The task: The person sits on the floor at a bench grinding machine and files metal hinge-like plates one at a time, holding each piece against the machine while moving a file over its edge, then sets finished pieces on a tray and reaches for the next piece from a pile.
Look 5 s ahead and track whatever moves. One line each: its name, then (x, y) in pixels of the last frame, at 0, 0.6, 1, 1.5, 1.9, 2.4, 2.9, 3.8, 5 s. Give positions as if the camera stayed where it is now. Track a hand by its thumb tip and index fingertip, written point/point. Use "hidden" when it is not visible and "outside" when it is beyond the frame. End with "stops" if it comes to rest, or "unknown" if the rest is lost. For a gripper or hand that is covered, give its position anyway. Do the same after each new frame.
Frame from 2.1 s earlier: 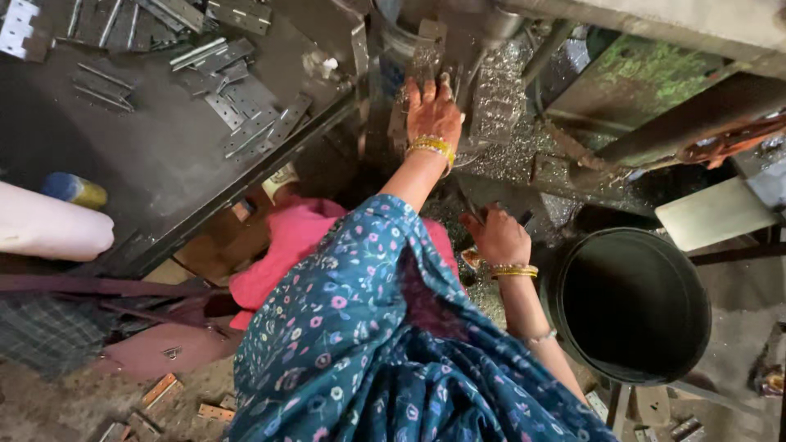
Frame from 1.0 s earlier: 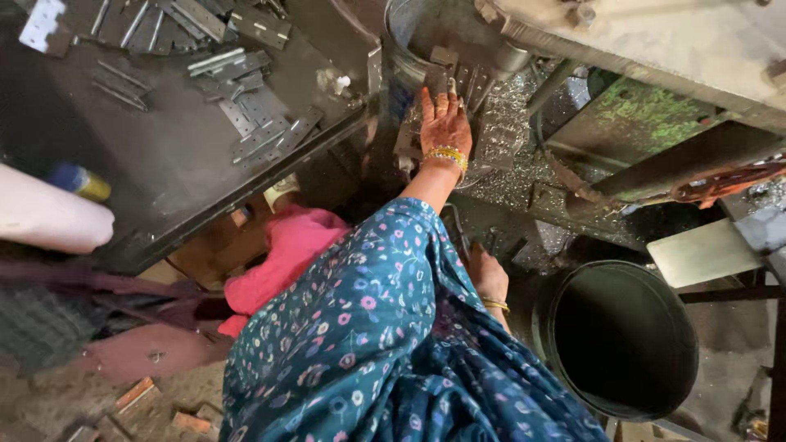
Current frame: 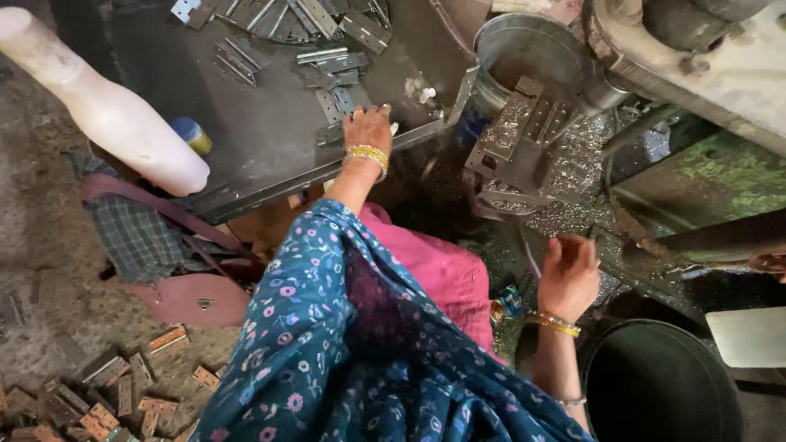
bent metal lever handle: (532, 254) (527, 248) (522, 253) (517, 258) (506, 246) (500, 260) (500, 255) (501, 258) (519, 238)
steel hinge plate: (375, 125) (386, 118) (565, 212) (531, 206) (520, 169) (524, 152) (527, 143) (532, 137) (520, 167)
left hand: (384, 115)/(387, 106) (382, 112)/(384, 112) (551, 216)/(544, 199) (518, 195)/(514, 177) (505, 193)/(498, 176) (516, 173)/(510, 154) (513, 173)/(508, 158) (518, 155)/(521, 139) (514, 175)/(507, 161)
right hand: (551, 243)/(561, 244) (545, 237)/(553, 242) (538, 241)/(567, 228) (549, 244)/(555, 232) (515, 253)/(522, 253) (493, 269)/(505, 279) (494, 275)/(505, 287) (493, 280)/(505, 286) (544, 228)/(554, 229)

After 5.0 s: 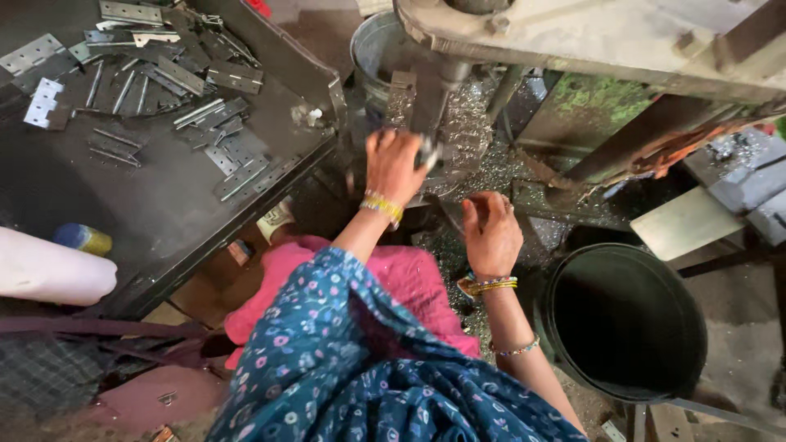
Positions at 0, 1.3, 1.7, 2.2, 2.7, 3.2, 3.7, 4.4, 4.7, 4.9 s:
bent metal lever handle: (450, 217) (453, 228) (449, 236) (448, 238) (450, 245) (455, 250) (465, 220) (453, 222) (460, 243) (465, 257)
steel hinge plate: (426, 152) (427, 150) (430, 135) (431, 126) (432, 115) (433, 103) stops
steel hinge plate: (242, 179) (242, 179) (242, 179) (242, 179) (242, 179) (242, 179) (258, 174) (378, 163) (474, 205) (460, 216)
left hand: (428, 161)/(418, 150) (434, 175)/(419, 144) (440, 153)/(426, 144) (436, 153)/(424, 138) (431, 139)/(426, 119) (436, 128)/(429, 109) (286, 162)/(283, 160) (363, 166)/(365, 150) (474, 212)/(462, 202) (453, 213)/(440, 198)
right hand: (468, 200)/(477, 198) (473, 213)/(480, 219) (449, 252)/(466, 252) (450, 260)/(463, 261) (452, 257)/(462, 258) (452, 265)/(464, 264) (476, 235)/(488, 229) (458, 229)/(478, 213) (471, 233)/(487, 208) (472, 228)/(470, 213)

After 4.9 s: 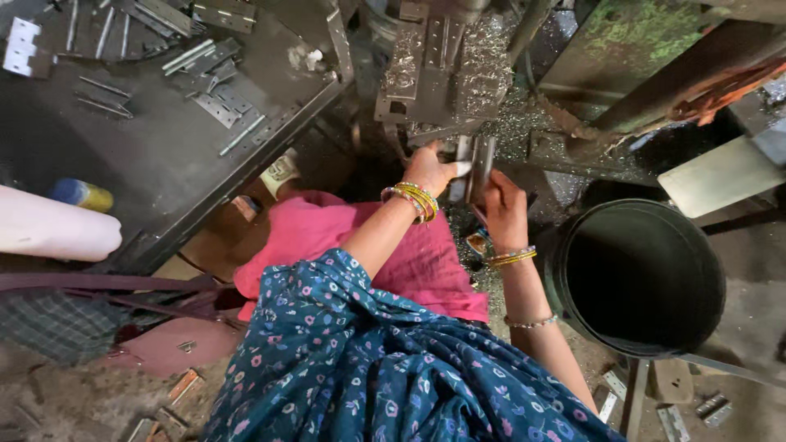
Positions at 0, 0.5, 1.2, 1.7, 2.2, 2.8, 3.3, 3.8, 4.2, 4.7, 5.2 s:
bent metal lever handle: (476, 214) (457, 186) (467, 186) (468, 186) (462, 200) (462, 201) (466, 170) (467, 172) (459, 193) (458, 200) (459, 194)
steel hinge plate: (473, 169) (436, 106) (440, 81) (444, 66) (446, 57) (451, 50) (444, 121) (437, 95) (440, 79) (439, 83) (442, 66)
left hand: (465, 166)/(451, 151) (440, 126)/(428, 108) (441, 105)/(434, 88) (443, 96)/(438, 84) (445, 82)/(440, 63) (446, 71)/(442, 49) (425, 134)/(431, 127) (445, 122)/(428, 102) (444, 96)/(435, 82) (434, 109)/(429, 95) (440, 98)/(433, 83)
right hand: (485, 183)/(483, 166) (466, 190)/(475, 179) (466, 210)/(483, 213) (465, 210)/(483, 214) (464, 214)/(479, 220) (459, 222)/(472, 228) (481, 156)/(493, 150) (488, 158)/(498, 156) (460, 212)/(474, 214) (453, 219)/(467, 229) (452, 218)/(460, 221)

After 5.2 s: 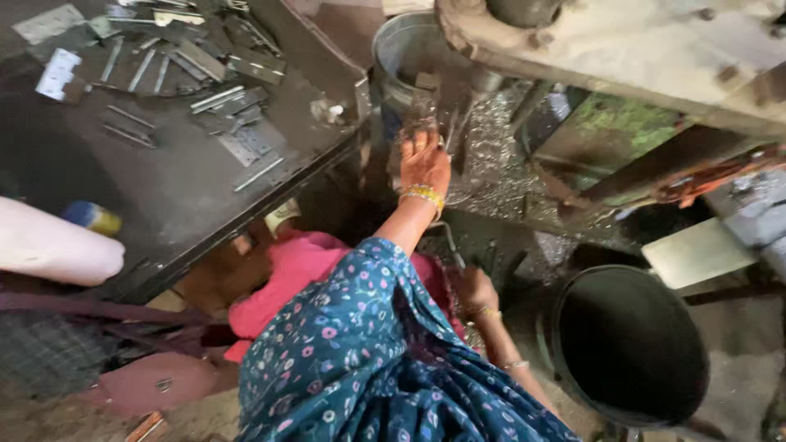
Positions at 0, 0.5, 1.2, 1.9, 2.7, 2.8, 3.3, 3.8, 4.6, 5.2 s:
bent metal lever handle: (453, 247) (454, 250) (459, 249) (461, 250) (467, 243) (467, 236) (473, 246) (484, 212) (470, 205) (462, 206)
steel hinge plate: (447, 130) (449, 124) (450, 111) (453, 112) (457, 110) (457, 110) (455, 119) stops
steel hinge plate: hidden hidden hidden hidden hidden hidden hidden hidden (246, 140) (356, 153)
open steel hinge: (242, 102) (242, 102) (242, 102) (242, 102) (242, 102) (242, 102) (249, 105) (255, 106) (266, 128) (249, 133)
left hand: (443, 157)/(437, 144) (440, 151)/(436, 146) (444, 134)/(438, 119) (451, 132)/(449, 127) (450, 134)/(444, 122) (450, 134)/(444, 121) (425, 144)/(428, 130) (286, 135)/(234, 92) (248, 155)/(247, 147) (335, 149)/(342, 135)
right hand: (445, 270)/(453, 273) (451, 272)/(466, 279) (460, 263)/(473, 267) (463, 266)/(473, 268) (465, 258)/(478, 263) (468, 260)/(480, 266) (471, 274)/(482, 263) (510, 203)/(522, 214) (493, 195)/(505, 207) (475, 203)/(486, 212)

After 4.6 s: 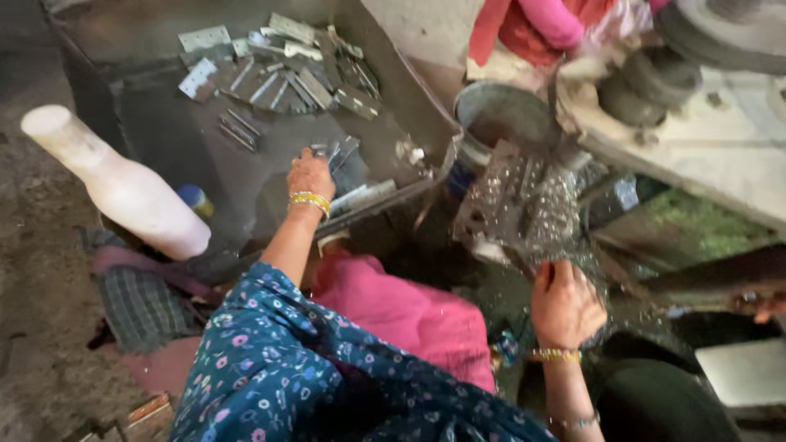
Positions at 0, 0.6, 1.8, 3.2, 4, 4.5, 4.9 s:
bent metal lever handle: (522, 266) (522, 267) (498, 296) hidden (511, 265) (506, 266) (518, 273)
steel hinge plate: (322, 160) (429, 195) (517, 187) hidden (492, 209) (492, 203) (518, 210)
left hand: (319, 173)/(320, 166) (404, 186)/(412, 174) (499, 215)/(498, 202) (491, 220)/(491, 210) (462, 228)/(460, 210) (466, 225)/(463, 204) (425, 252)/(422, 225)
right hand: (548, 262)/(557, 277) (529, 266)/(538, 277) (491, 318)/(503, 330) (495, 302)/(506, 309) (484, 271)/(491, 279) (468, 284)/(492, 284) (482, 293)/(505, 296)

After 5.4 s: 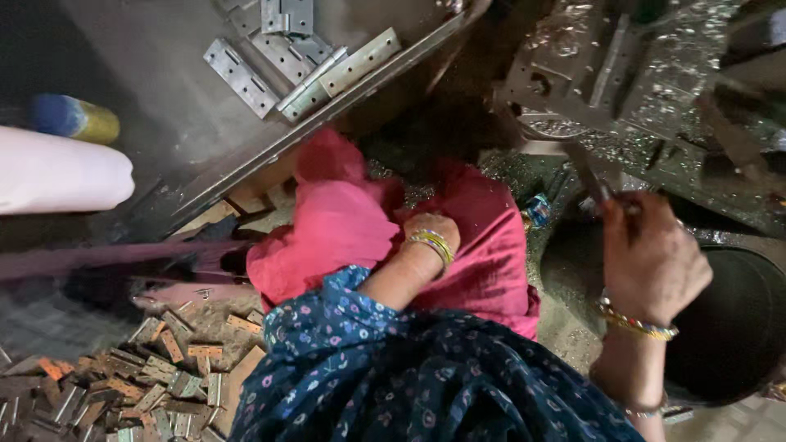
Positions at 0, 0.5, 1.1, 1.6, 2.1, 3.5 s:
bent metal lever handle: (592, 178) (611, 213) (617, 211) (649, 202) (649, 202) (526, 181)
steel hinge plate: (613, 64) (613, 64) (613, 64) (613, 64) (613, 64) (598, 23)
left hand: (444, 228)/(441, 232) (453, 277)/(449, 275) (454, 276)/(448, 269) (425, 228)/(421, 224) (518, 109)/(512, 89) (544, 54)/(549, 23)
right hand: (611, 205)/(628, 206) (663, 272)/(670, 264) (671, 272)/(676, 267) (488, 257)/(483, 238) (548, 257)/(556, 237) (518, 202)/(536, 194)

